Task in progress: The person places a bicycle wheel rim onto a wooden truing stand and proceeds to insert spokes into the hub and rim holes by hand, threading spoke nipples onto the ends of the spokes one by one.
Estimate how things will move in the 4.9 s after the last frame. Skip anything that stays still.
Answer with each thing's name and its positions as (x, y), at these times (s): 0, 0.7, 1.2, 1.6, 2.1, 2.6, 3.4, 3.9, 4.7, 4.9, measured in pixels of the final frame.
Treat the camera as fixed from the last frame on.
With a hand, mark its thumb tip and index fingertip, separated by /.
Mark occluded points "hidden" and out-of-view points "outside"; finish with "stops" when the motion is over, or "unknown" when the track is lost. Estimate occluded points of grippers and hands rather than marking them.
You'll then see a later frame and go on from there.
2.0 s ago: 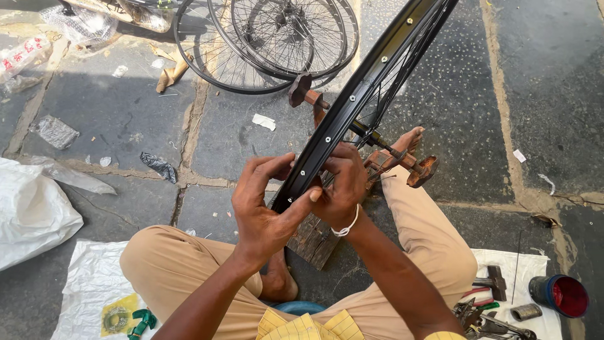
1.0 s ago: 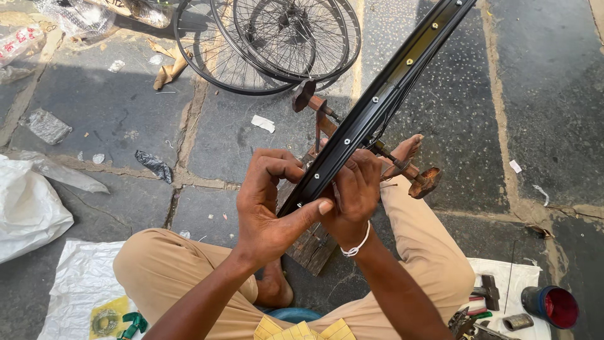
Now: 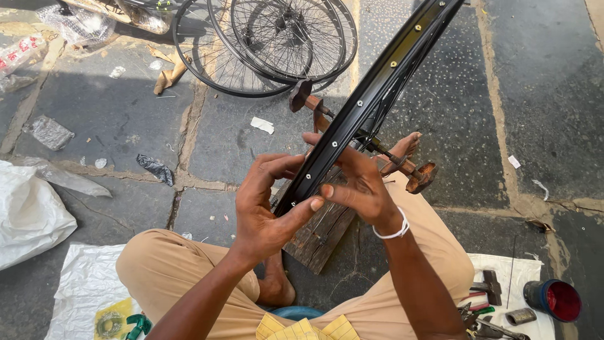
black spoked bicycle wheel: (363, 106) (363, 108) (364, 114) (363, 121) (338, 137) (343, 143) (337, 144) (329, 144) (338, 138) (340, 131)
small round metal spoke wrench: hidden hidden (404, 136) (426, 137) (420, 162) (309, 218) (316, 200) (314, 198) (299, 220) hidden
left hand: (319, 202)/(299, 159) (321, 194)/(305, 149) (337, 187)/(327, 126) (321, 201)/(312, 146) (282, 184)/(279, 186) (294, 187)/(292, 187) (290, 186)/(284, 191) (276, 210)/(269, 192) (278, 240)/(261, 204) (288, 231)/(266, 189)
right hand: (327, 194)/(316, 147) (314, 192)/(333, 167) (396, 146)/(402, 139) (423, 142)/(429, 143) (406, 168)/(416, 163) (307, 226)/(311, 219) (312, 206)/(314, 199) (312, 206)/(313, 199) (301, 233)/(303, 216) (293, 216)/(293, 197)

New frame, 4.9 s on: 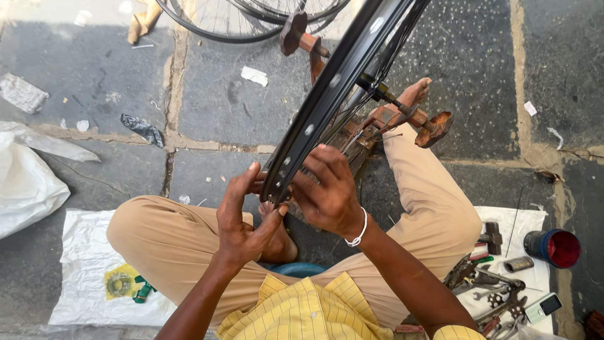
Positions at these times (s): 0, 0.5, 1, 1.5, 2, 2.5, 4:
black spoked bicycle wheel: (338, 91) (365, 54) (371, 50) (366, 42) (369, 58) (374, 67) (319, 109)
left hand: (287, 205)/(258, 163) (318, 171)/(298, 134) (321, 164)/(305, 106) (322, 152)/(296, 103) (331, 154)/(310, 118) (339, 152)/(319, 91) (283, 199)/(276, 193)
right hand: (290, 190)/(288, 171) (310, 153)/(304, 114) (308, 158)/(326, 131) (299, 138)/(325, 121) (327, 139)/(321, 107) (321, 147)/(337, 126) (309, 171)/(311, 163)

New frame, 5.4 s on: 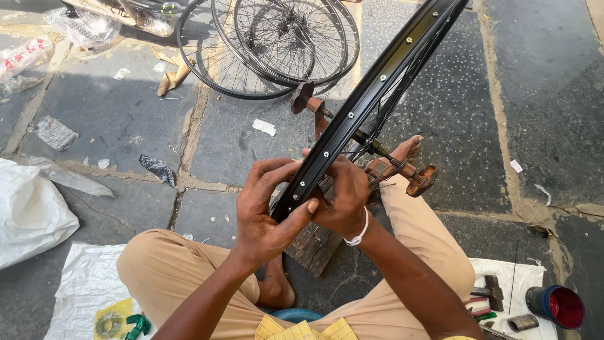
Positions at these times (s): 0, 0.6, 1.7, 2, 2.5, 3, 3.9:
black spoked bicycle wheel: (364, 108) (363, 103) (373, 114) (369, 118) (364, 126) (368, 127) (378, 135)
small round metal spoke wrench: hidden hidden (350, 149) (419, 132) (430, 138) (370, 167) (334, 179)
left hand: (312, 202)/(295, 164) (320, 199)/(309, 156) (328, 187)/(316, 143) (320, 191)/(308, 164) (314, 201)/(301, 187) (309, 194)/(297, 164) (308, 171)/(313, 168)
right hand: (299, 184)/(312, 159) (320, 182)/(320, 140) (351, 152)/(353, 133) (404, 142)/(411, 137) (426, 139)/(429, 141) (367, 176)/(380, 164) (329, 184)/(331, 159)

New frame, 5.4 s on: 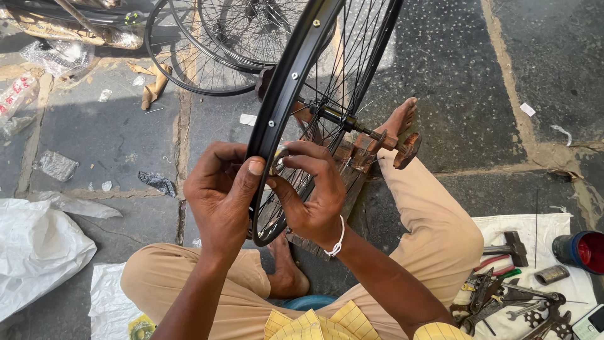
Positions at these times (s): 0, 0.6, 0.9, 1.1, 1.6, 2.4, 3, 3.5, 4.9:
black spoked bicycle wheel: (317, 110) (319, 106) (317, 105) (311, 113) (317, 114) (343, 109) (342, 108) (340, 108) (285, 81)
small round metal spoke wrench: (278, 162) (282, 162) (282, 163) (284, 152) (346, 192) (302, 227) (273, 220) (275, 222) hidden
left hand: (258, 161)/(256, 155) (260, 160)/(263, 159) (260, 156)/(258, 146) (264, 144)/(252, 121) (244, 174)/(251, 178) (294, 173)/(286, 176) (295, 174)/(288, 178) (294, 171)/(288, 175) (263, 191)/(247, 163)
right hand: (271, 179)/(291, 157) (271, 174)/(292, 153) (271, 166)/(279, 138) (284, 157)/(285, 138) (345, 198)/(345, 197) (299, 233)/(304, 235) (259, 221)/(272, 216) (268, 219)/(274, 215) (265, 169)/(253, 145)

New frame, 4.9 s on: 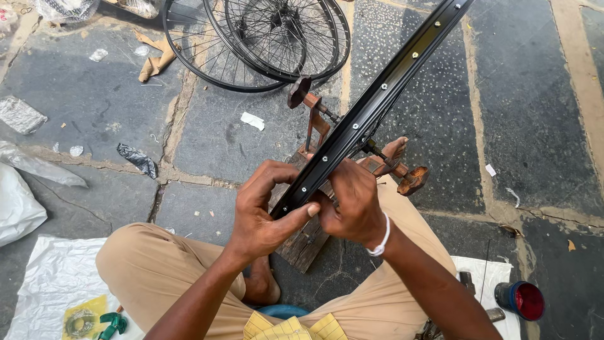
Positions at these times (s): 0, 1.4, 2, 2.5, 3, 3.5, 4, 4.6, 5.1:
black spoked bicycle wheel: (366, 113) (363, 111) (360, 110) (365, 109) (365, 112) (367, 118) (368, 115) (332, 138) (326, 139)
small round metal spoke wrench: hidden hidden hidden hidden hidden hidden (381, 135) (308, 197) (304, 198)
left hand: (313, 209)/(302, 178) (307, 208)/(294, 183) (313, 198)/(303, 162) (318, 192)/(307, 161) (320, 197)/(316, 156) (314, 197)/(306, 174) (323, 184)/(317, 135) (242, 189)/(249, 193) (280, 223)/(272, 215)
right hand: (314, 186)/(314, 162) (308, 203)/(298, 172) (304, 185)/(323, 170) (308, 175)/(328, 164) (316, 194)/(322, 177) (319, 187)/(317, 166) (378, 150)/(378, 144) (304, 203)/(306, 197) (302, 204)/(304, 197)

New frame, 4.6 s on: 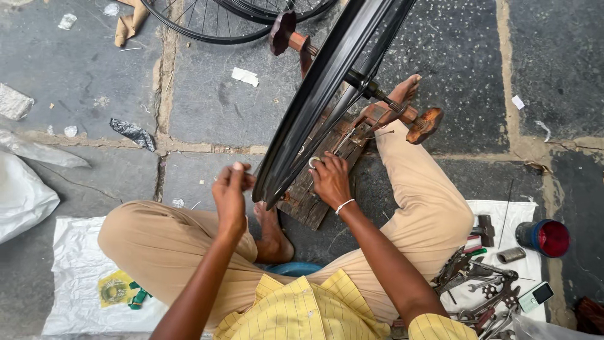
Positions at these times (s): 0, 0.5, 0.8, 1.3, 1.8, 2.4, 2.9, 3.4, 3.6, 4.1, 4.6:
black spoked bicycle wheel: (328, 94) (320, 98) (319, 98) (329, 98) (316, 103) (333, 89) (359, 61) (373, 58) (370, 59) (367, 68) (367, 59)
left hand: (238, 167)/(247, 170) (282, 199)/(273, 191) (279, 202)/(274, 197) (294, 160)/(266, 123) (278, 201)/(270, 194) (279, 210)/(258, 177) (304, 187)/(281, 150) (317, 180)/(305, 133) (319, 175)/(302, 139) (321, 175)/(303, 120) (318, 169)/(296, 138)
right hand: (310, 170)/(312, 163) (309, 171)/(310, 163) (309, 173)/(310, 165) (309, 172)/(310, 165) (307, 173)/(309, 166) (289, 198)/(285, 184) (290, 167)/(292, 140) (312, 171)/(317, 145) (321, 155)/(316, 127) (304, 170)/(313, 153) (309, 148)/(303, 116)

